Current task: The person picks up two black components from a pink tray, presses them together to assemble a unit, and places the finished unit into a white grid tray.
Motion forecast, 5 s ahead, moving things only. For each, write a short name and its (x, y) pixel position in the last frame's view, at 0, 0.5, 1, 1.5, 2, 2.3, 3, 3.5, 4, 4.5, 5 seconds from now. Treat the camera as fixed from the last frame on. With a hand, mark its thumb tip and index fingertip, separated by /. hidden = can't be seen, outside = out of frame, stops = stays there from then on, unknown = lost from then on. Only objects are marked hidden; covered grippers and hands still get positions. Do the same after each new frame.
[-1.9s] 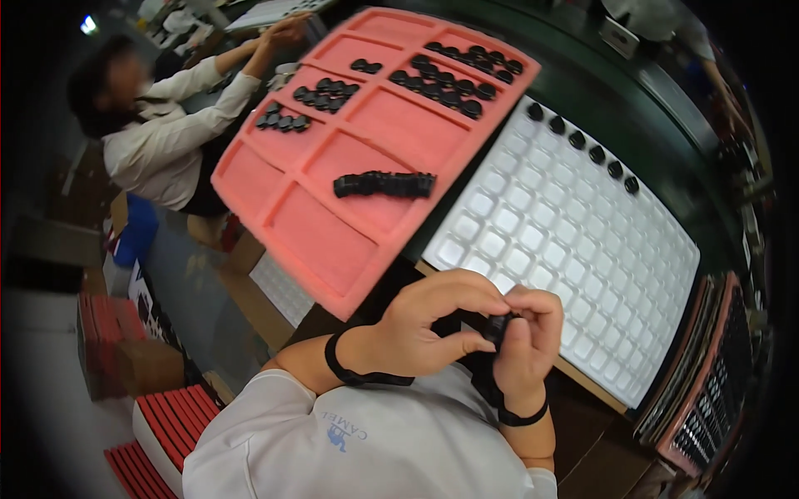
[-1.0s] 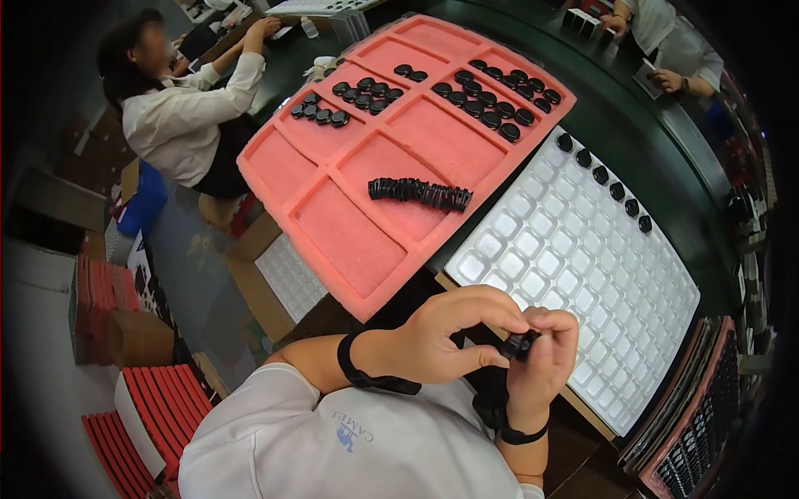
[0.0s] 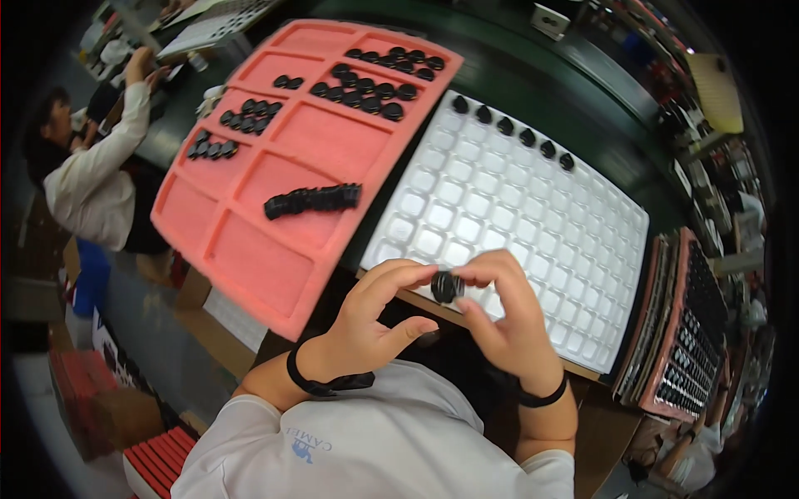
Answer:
black two-part unit: (446, 287) (588, 177) stops
round black component: (194, 151) (194, 151) (194, 151) (194, 151) (194, 151) (194, 151) (194, 151) (197, 151) (189, 148) (336, 276) (405, 306)
black oval logo plate: hidden hidden hidden (361, 194) (359, 192) (364, 194) (407, 227) (455, 304) (488, 315) (470, 314) (457, 315)
left hand: (437, 330)/(433, 274) (441, 322)/(444, 289) (448, 323)/(444, 296) (445, 335)/(450, 301) (339, 277)/(344, 208) (342, 268)/(354, 199) (296, 246)/(299, 190) (191, 152)/(191, 147) (194, 153)/(187, 150) (342, 290)/(360, 251) (403, 328)/(417, 284)
right hand: (467, 295)/(465, 269) (586, 176)/(591, 173) (591, 178)/(596, 168) (410, 209)/(394, 173) (376, 208)/(365, 180) (377, 210)/(367, 181) (419, 244)/(409, 209) (465, 309)/(452, 281) (494, 323)/(487, 301) (483, 321)/(469, 297) (480, 316)/(447, 291)

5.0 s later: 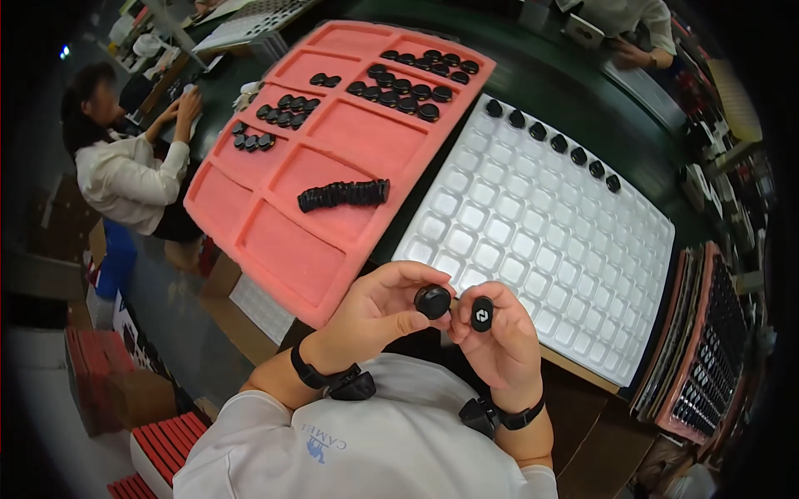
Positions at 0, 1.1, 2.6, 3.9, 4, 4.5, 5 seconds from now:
round black component: (432, 301) (449, 324) (445, 306) (616, 224) (619, 219) (622, 196) (626, 195)
black oval logo plate: (482, 313) (482, 319) (500, 309) (619, 225) (622, 217) (624, 194) (626, 194)
left hand: (428, 323)/(445, 281) (448, 344)/(449, 303) (443, 336)/(443, 287) (471, 327)/(490, 294) (470, 327)/(490, 294) (468, 328)/(485, 299) (467, 346)/(489, 312)
right hand: (505, 316)/(474, 290) (464, 317)/(460, 296) (512, 301)/(486, 291) (617, 228)/(618, 223) (622, 222)/(624, 219) (626, 199)/(630, 192) (446, 202)/(441, 171)

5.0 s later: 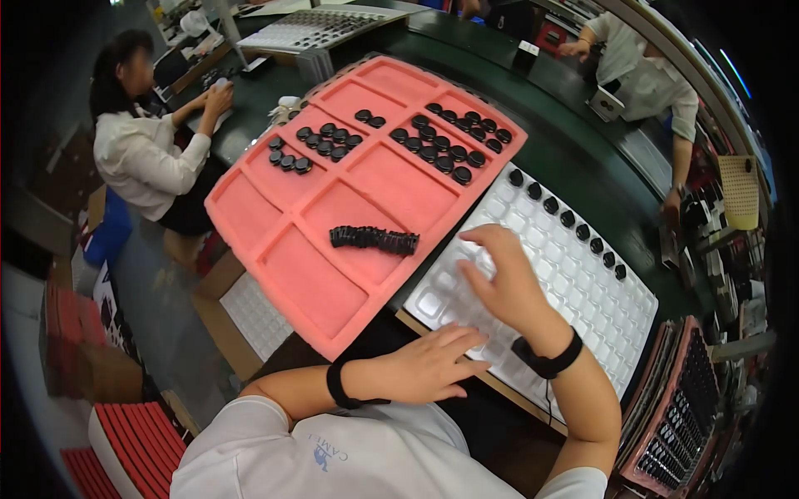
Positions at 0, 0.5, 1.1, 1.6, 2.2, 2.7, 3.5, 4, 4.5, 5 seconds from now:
round black component: (276, 157) (276, 157) (281, 154) (300, 180) (430, 349) (450, 351) (456, 367) (453, 357) (463, 359) (469, 372)
black oval logo plate: (415, 245) (425, 244) (432, 242) (452, 316) (481, 360) (495, 358) (468, 366) (477, 361) (485, 364) (493, 373)
left hand: (463, 391)/(487, 364) (307, 256)/(313, 237) (285, 159)/(280, 149) (315, 188)/(309, 173) (429, 331)/(450, 322) (442, 347)/(458, 327) (446, 376)/(461, 343) (444, 377)/(454, 340) (443, 373)/(452, 338) (444, 382)/(460, 349)
right hand: (469, 262)/(471, 235) (429, 259)/(433, 234) (437, 251)/(434, 232) (454, 332)/(454, 304) (496, 365)/(474, 334) (504, 362)/(487, 331) (459, 368)/(471, 345) (477, 356)/(470, 339) (489, 364)/(477, 345) (484, 369)/(478, 348)

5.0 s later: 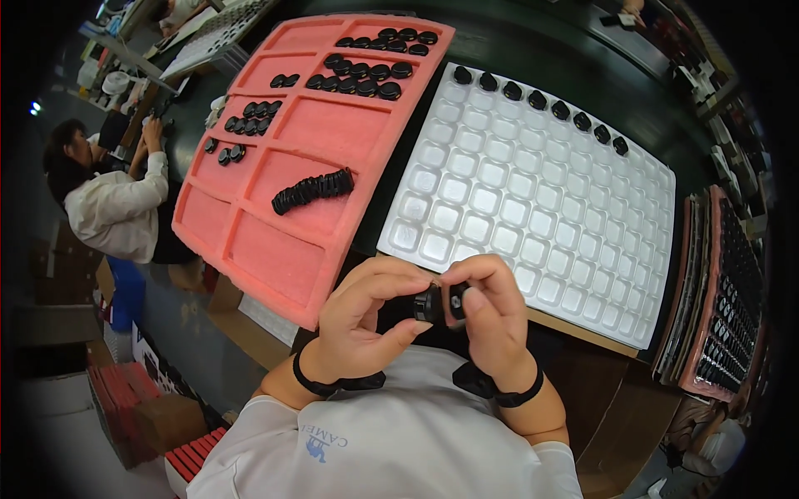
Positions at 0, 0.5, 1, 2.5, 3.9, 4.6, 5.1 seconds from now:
round black component: (426, 306) (431, 305) (423, 303) (633, 157) stops
black oval logo plate: (458, 301) (447, 304) (437, 303) (636, 154) stops
round black component: (211, 146) (211, 146) (211, 146) (211, 146) (211, 146) (216, 143) (258, 238)
black oval logo plate: hidden hidden hidden (341, 190) (368, 179) (385, 174) (424, 275)
left hand: (424, 324)/(424, 279) (428, 328)/(428, 283) (420, 326)/(420, 279) (467, 296)/(487, 264) (260, 260)/(259, 236) (222, 147)/(216, 139) (264, 241)/(263, 219)
right hand: (463, 295)/(448, 272) (451, 298)/(443, 277) (457, 299)/(449, 264) (636, 161)/(641, 157) (371, 188)/(361, 169) (386, 185)/(360, 170) (415, 296)/(402, 266)

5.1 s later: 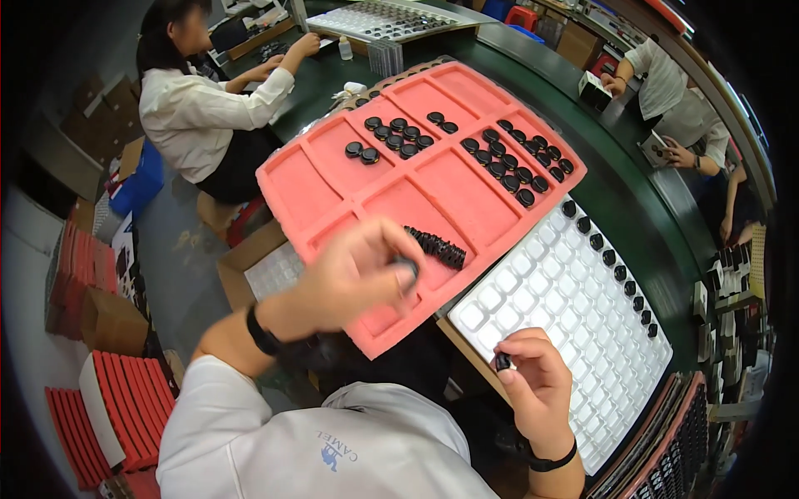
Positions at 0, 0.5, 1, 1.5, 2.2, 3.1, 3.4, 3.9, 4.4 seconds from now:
round black component: (407, 271) (489, 353) (498, 372) (496, 377) (498, 387) (504, 384) (506, 378) (572, 363) (657, 345)
black oval logo plate: (502, 362) (522, 375) (515, 382) (493, 377) (498, 385) (512, 389) (511, 381) (577, 366) (660, 346)
left hand: (410, 276)/(416, 255) (478, 351)/(501, 330) (486, 387)/(500, 352) (478, 393)/(495, 361) (481, 396)/(500, 369) (487, 405)/(503, 367) (484, 398)/(504, 362) (500, 395)/(522, 360) (483, 391)/(506, 374)
right hand: (493, 376)/(499, 351) (539, 379)/(524, 355) (519, 387)/(518, 361) (497, 378)/(504, 355) (499, 381)/(504, 364) (517, 389)/(523, 372) (497, 393)/(515, 369) (567, 374)/(576, 360) (657, 348)/(660, 347)

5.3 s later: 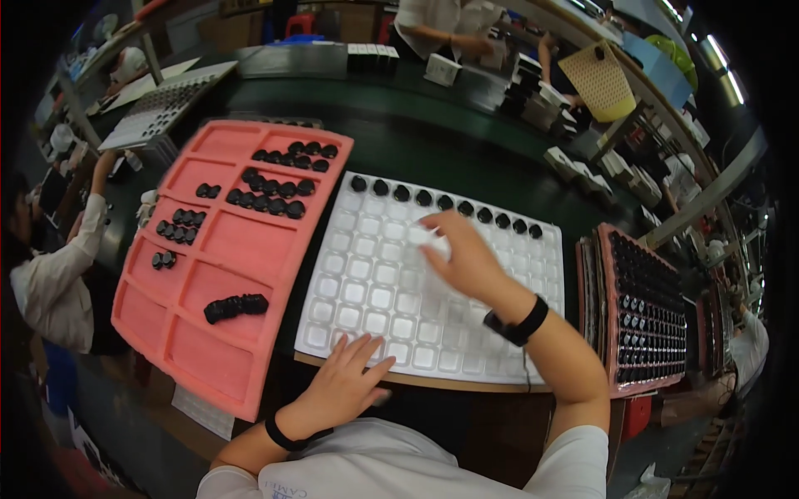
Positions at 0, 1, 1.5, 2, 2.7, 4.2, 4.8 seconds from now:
round black component: (157, 259) (157, 259) (164, 254) (169, 269) (363, 357) (367, 376) (368, 382)
black oval logo plate: (263, 303) (274, 295) (281, 287) (335, 343) (426, 363) (379, 374) (392, 370)
left hand: (380, 391)/(389, 361) (194, 351)/(192, 321) (161, 258)/(160, 246) (173, 273)/(169, 258) (356, 365)/(366, 342) (367, 391)/(369, 359) (367, 399)/(369, 364)
right hand: (426, 250)/(425, 224) (282, 296)/(277, 281) (289, 291)/(276, 279) (337, 352)/(331, 341) (422, 369)/(420, 347) (396, 368)/(386, 355) (384, 372)/(376, 364)

